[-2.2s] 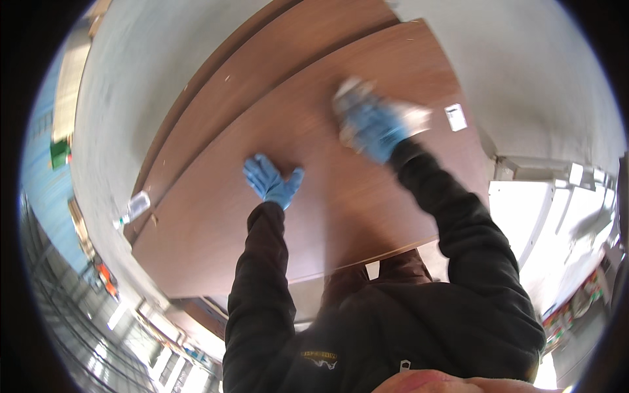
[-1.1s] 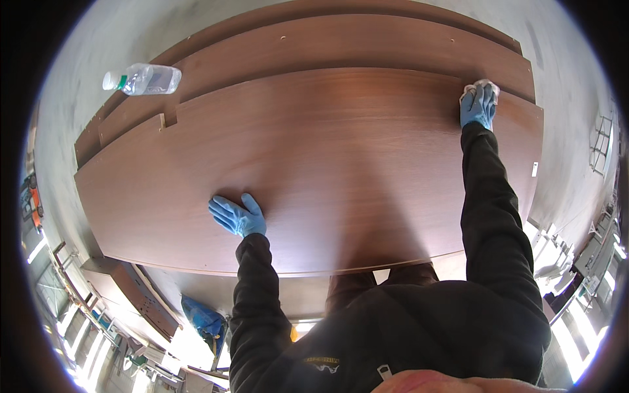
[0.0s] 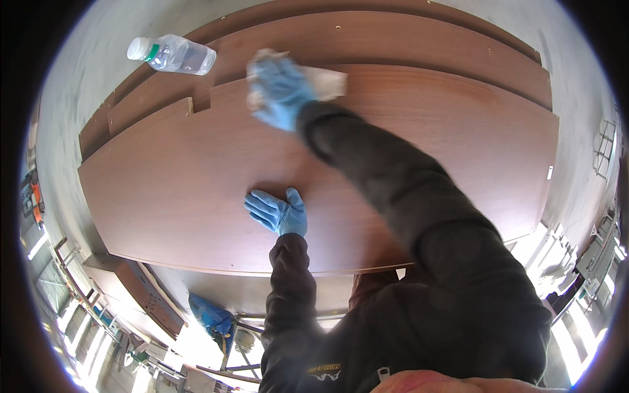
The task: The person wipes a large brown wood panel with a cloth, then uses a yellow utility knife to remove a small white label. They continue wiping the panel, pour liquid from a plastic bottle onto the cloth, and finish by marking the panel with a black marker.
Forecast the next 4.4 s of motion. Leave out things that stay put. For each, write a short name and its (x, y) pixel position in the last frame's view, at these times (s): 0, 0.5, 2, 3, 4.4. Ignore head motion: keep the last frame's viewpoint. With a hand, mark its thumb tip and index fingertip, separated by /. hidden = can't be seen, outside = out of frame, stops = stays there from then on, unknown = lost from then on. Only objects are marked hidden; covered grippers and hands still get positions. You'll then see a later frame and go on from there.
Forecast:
stained off-white wiping cloth: (287, 81) (302, 75) (531, 153) (543, 194) (386, 221)
left hand: (290, 188)/(252, 191) (294, 189)/(254, 191) (319, 169)/(282, 162) (427, 149)/(401, 121) (347, 275)/(315, 266)
right hand: (257, 107)/(258, 73) (283, 98)/(271, 72) (524, 150)/(529, 145) (543, 189)/(543, 190) (367, 230)/(380, 209)

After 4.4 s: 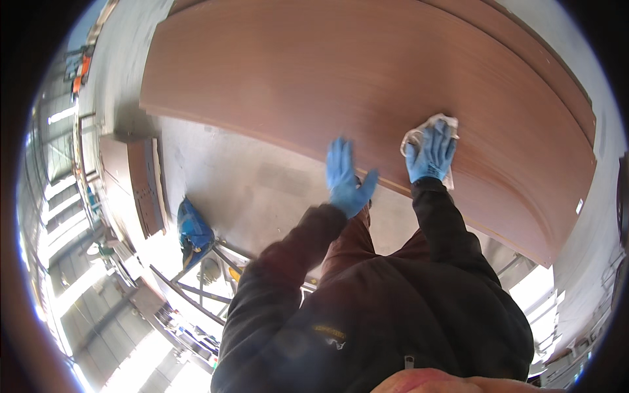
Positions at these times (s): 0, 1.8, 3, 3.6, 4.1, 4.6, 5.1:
stained off-white wiping cloth: (430, 140) (162, 99) (144, 100) (154, 62) (190, 37) (150, 69) (155, 39)
left hand: (372, 174)/(347, 144) (163, 147)/(166, 151) (149, 139)/(153, 145) (151, 104)/(148, 108) (152, 104)/(151, 110) stops
right hand: (409, 142)/(429, 123) (155, 107)/(156, 97) (141, 109)/(139, 100) (152, 68)/(154, 59) (191, 38)/(194, 30) (148, 77)/(147, 69) (153, 46)/(153, 41)

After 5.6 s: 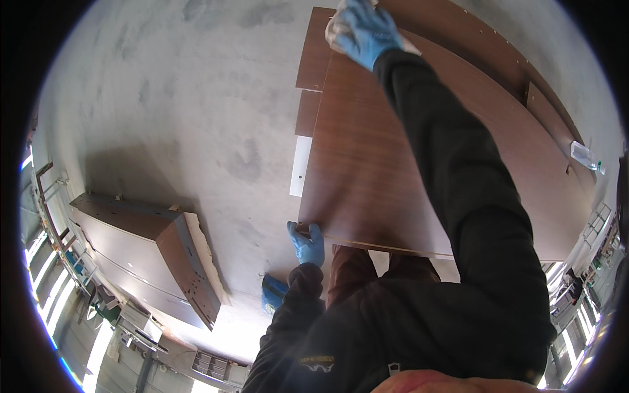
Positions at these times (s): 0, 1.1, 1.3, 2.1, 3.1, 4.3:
stained off-white wiping cloth: (354, 26) (514, 111) (415, 93) (565, 164) (526, 191) (339, 226)
left hand: (313, 226)/(294, 223) (305, 221)/(286, 220) (300, 220)/(277, 219) (316, 214)/(301, 223) (317, 216)/(286, 226) (314, 245)/(287, 234)
right hand: (339, 39)/(342, 26) (495, 100)/(509, 95) (401, 106)/(410, 87) (559, 159)/(566, 158) (517, 186)/(530, 187) (328, 223)/(327, 202)

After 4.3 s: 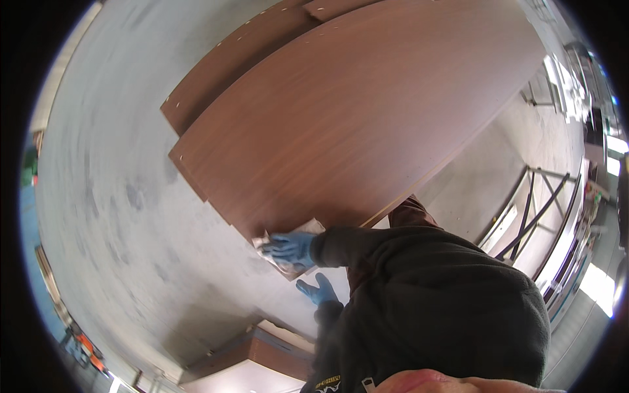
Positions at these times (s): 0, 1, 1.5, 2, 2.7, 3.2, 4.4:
stained off-white wiping cloth: (287, 251) (475, 93) (446, 118) (487, 51) (496, 6) (467, 18) (583, 142)
left hand: (318, 273)/(298, 280) (371, 266)/(345, 265) (439, 207)/(423, 197) (471, 116)/(458, 98) (451, 69)/(426, 51) (453, 70)/(426, 51) (513, 95)/(501, 74)
right hand: (279, 255)/(261, 245) (462, 103)/(473, 87) (444, 131)/(445, 104) (477, 53)/(483, 44) (491, 8)/(492, 3) (469, 24)/(462, 7) (588, 150)/(582, 136)

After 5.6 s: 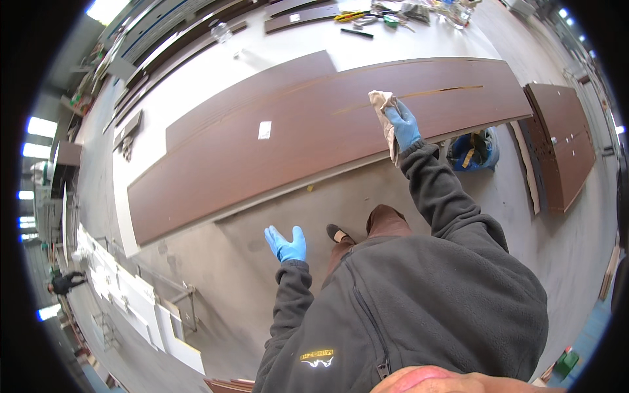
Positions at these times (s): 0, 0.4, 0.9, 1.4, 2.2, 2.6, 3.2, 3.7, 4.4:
stained off-white wiping cloth: (385, 118) (400, 84) (406, 102) stops
black marker: (357, 33) (357, 33) (357, 33) (357, 33) (406, 18) outside outside (383, 59) hidden
crumpled beige rag: (390, 14) (390, 14) (390, 14) (390, 14) (390, 14) (393, 1) (374, 13) (357, 86) (346, 105)
left hand: (297, 227)/(270, 227) (347, 122)/(317, 110) (362, 85)/(340, 77) (362, 88)/(341, 79) (362, 88)/(341, 78) (362, 87)/(342, 78) (361, 68)/(330, 68) (353, 78)/(349, 75) (332, 96)/(324, 94)
right hand: (389, 104)/(384, 96) (398, 82)/(400, 73) (393, 20)/(391, 16) (360, 32)/(358, 31) (401, 22)/(404, 24) outside (377, 1)/(376, 2) (379, 69)/(375, 71) (352, 42)/(351, 43)

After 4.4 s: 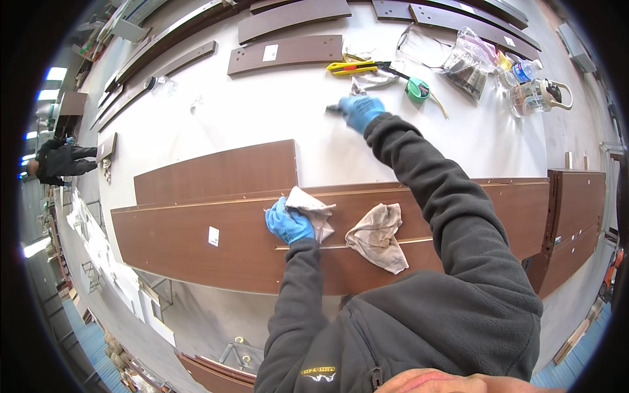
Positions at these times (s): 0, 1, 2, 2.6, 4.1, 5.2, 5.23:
black marker: hidden (368, 89) outside outside outside outside outside
eyeglasses: (411, 41) (329, 108) outside outside hidden hidden hidden
left hand: (292, 204)/(284, 197) (302, 202)/(283, 190) outside outside outside outside outside
right hand: (347, 111)/(346, 109) (364, 85)/(358, 72) outside outside outside outside outside

